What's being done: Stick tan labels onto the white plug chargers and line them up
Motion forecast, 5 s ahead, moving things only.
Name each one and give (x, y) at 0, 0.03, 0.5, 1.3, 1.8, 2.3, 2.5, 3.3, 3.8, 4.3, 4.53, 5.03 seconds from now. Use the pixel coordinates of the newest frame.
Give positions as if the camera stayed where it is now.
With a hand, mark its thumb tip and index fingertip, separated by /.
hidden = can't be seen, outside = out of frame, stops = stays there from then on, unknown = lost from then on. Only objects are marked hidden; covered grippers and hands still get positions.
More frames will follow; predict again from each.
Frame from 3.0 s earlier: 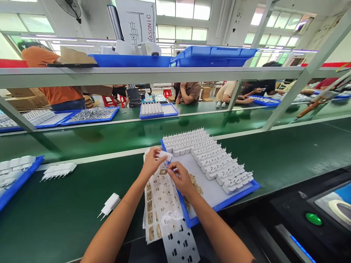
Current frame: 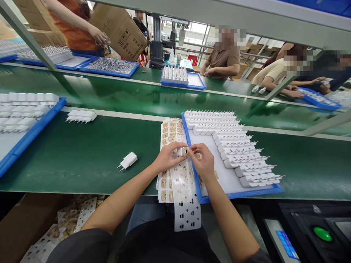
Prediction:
white plug charger: (129, 160) (129, 160) (129, 160) (129, 160) (129, 160) (129, 160) (124, 160) (107, 134) (96, 119) stops
white plug charger: (182, 151) (182, 151) (183, 152) (183, 152) (176, 143) (151, 155) (137, 163) (104, 116) (105, 119) stops
tan label: (185, 151) (185, 151) (185, 153) (185, 152) (202, 151) hidden hidden hidden hidden hidden hidden hidden
left hand: (187, 157)/(188, 147) (187, 157)/(188, 147) (187, 156)/(187, 148) (188, 157)/(186, 148) (181, 147)/(177, 138) (158, 155)/(156, 148) (140, 163)/(140, 155) (109, 117)/(96, 110) (162, 139)/(164, 131) (172, 146)/(171, 136) stops
right hand: (190, 149)/(190, 148) (190, 149)/(191, 147) (188, 149)/(188, 148) (191, 148)/(189, 149) (203, 146)/(202, 146) (199, 148)/(198, 144) (197, 148)/(197, 145) (195, 148)/(194, 147) (181, 155)/(178, 152) (175, 139)/(175, 136) (175, 138)/(174, 136) (174, 139)/(172, 140)

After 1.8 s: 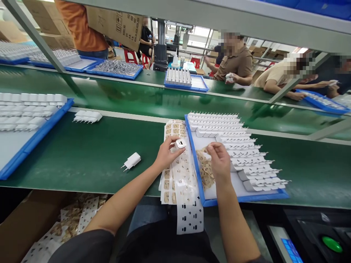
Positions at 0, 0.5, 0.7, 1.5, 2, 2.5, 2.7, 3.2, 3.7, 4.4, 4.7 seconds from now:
white plug charger: (133, 161) (133, 161) (127, 160) (111, 135) (101, 119) stops
white plug charger: (179, 145) (154, 156) (140, 164) (109, 117) (109, 120) stops
tan label: hidden hidden hidden hidden hidden hidden hidden (172, 140) (177, 138) (169, 150) (202, 128)
left hand: (184, 149)/(180, 140) (161, 157)/(158, 149) (143, 164)/(143, 156) (113, 118)/(101, 111) (165, 140)/(167, 132) (175, 148)/(173, 138) (175, 148)/(173, 138) (176, 148)/(174, 138) (173, 144)/(173, 133) (198, 139)/(198, 127) unknown
right hand: (206, 148)/(205, 148) (202, 150)/(201, 146) (200, 150)/(199, 147) (197, 150)/(196, 149) (184, 157)/(180, 154) (177, 141)/(177, 138) (177, 139)/(176, 138) (177, 140)/(175, 142) (179, 140)/(178, 141) (175, 146)/(174, 146) (207, 124)/(206, 125)

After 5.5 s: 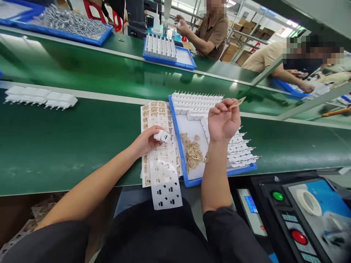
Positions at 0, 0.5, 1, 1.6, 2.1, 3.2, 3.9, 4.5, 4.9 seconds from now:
white plug charger: (162, 136) (172, 157) (170, 147) (162, 159) (160, 167) (159, 171) (155, 172) (156, 171) (148, 161)
tan label: (237, 103) (202, 104) (206, 98) (163, 174) (168, 169) (158, 173) (154, 174) (155, 177) (170, 181)
left hand: (160, 131)/(164, 132) (180, 158)/(190, 153) (174, 133)/(177, 144) (151, 148)/(158, 157) (158, 180)/(161, 156) (160, 183)/(160, 163) (157, 180)/(155, 168) (158, 180)/(156, 173) (149, 169)/(145, 156)
right hand: (234, 101)/(235, 102) (209, 100)/(209, 103) (211, 103)/(211, 104) (170, 170)/(169, 168) (171, 165)/(172, 163) (164, 170)/(165, 168) (162, 170)/(165, 164) (161, 170)/(159, 168) (175, 172)/(175, 172)

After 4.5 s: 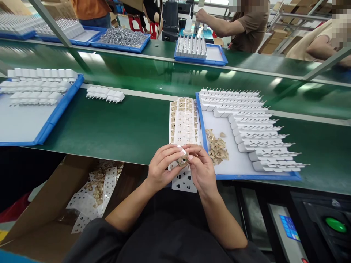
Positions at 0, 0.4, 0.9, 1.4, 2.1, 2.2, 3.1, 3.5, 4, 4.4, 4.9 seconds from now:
white plug charger: (182, 157) (175, 149) (151, 129) (127, 93) (126, 97) stops
tan label: (183, 161) (195, 166) hidden hidden hidden hidden hidden hidden hidden hidden hidden
tan label: hidden hidden hidden hidden hidden hidden hidden hidden (189, 162) (192, 184) (216, 196)
white label backing sheet: (185, 142) (185, 142) (185, 142) (185, 142) (190, 157) (190, 157) (76, 211) (88, 203) stops
left hand: (185, 163)/(185, 155) (177, 154)/(175, 143) (153, 126)/(151, 120) (132, 83)/(129, 89) (185, 128)/(187, 124) (181, 126)/(183, 123) (86, 185)/(90, 183) (154, 161)/(159, 159) (185, 159)/(191, 152) (181, 157)/(190, 153) (265, 176)/(271, 162)
right hand: (188, 155)/(187, 152) (201, 158)/(202, 158) (228, 142)/(229, 137) (196, 153)/(193, 147) (199, 152)/(197, 144) (202, 151)/(200, 143) (198, 156)/(195, 152) (191, 163)/(193, 156) (189, 163)/(191, 158) (196, 174)/(196, 175) (221, 192)/(220, 193)

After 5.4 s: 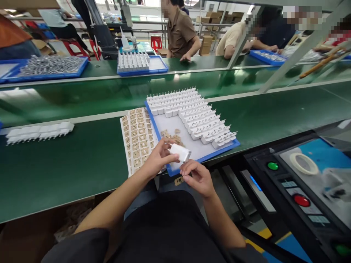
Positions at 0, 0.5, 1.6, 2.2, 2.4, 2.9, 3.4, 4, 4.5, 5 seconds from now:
white plug charger: (179, 153) (149, 170) (140, 172) (138, 173) (138, 173) (137, 174) (135, 172) (137, 172) (109, 153) (66, 123)
tan label: (179, 180) (152, 186) (145, 172) (144, 173) (143, 173) (142, 174) (140, 175) (141, 175) (172, 138) hidden
left hand: (181, 155)/(177, 145) (148, 178)/(148, 165) (148, 175)/(142, 166) (147, 177)/(142, 167) (147, 177)/(142, 167) (146, 176)/(141, 168) (145, 176)/(137, 171) (146, 176)/(137, 170) (118, 153)/(113, 146) (76, 113)/(75, 122)
right hand: (182, 177)/(183, 176) (157, 178)/(159, 179) (150, 166)/(152, 166) (150, 166)/(151, 166) (149, 167)/(150, 167) (146, 169)/(149, 168) (144, 169)/(144, 164) (146, 171)/(143, 169) (171, 141)/(172, 136) (171, 143)/(169, 140)

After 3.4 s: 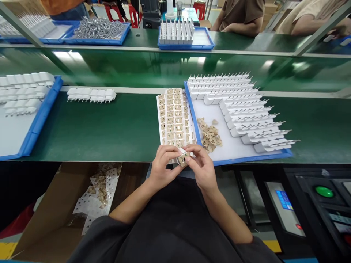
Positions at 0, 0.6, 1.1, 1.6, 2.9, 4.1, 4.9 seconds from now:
white plug charger: (182, 157) (184, 158) (153, 130) (116, 91) (118, 94) stops
white plug charger: hidden hidden hidden hidden hidden (234, 130) (181, 152)
tan label: (183, 160) (184, 160) (214, 130) hidden hidden hidden hidden
tan label: hidden hidden hidden hidden hidden (215, 157) (186, 164)
left hand: (185, 162)/(182, 156) (186, 163)/(181, 155) (157, 132)/(153, 124) (123, 83)/(120, 92) (177, 137)/(183, 130) (235, 135)/(229, 122) (184, 161)/(186, 143)
right hand: (188, 156)/(188, 151) (189, 158)/(188, 156) (213, 133)/(214, 127) (213, 135)/(210, 132) (181, 144)/(181, 141) (221, 157)/(219, 157) (193, 158)/(193, 158)

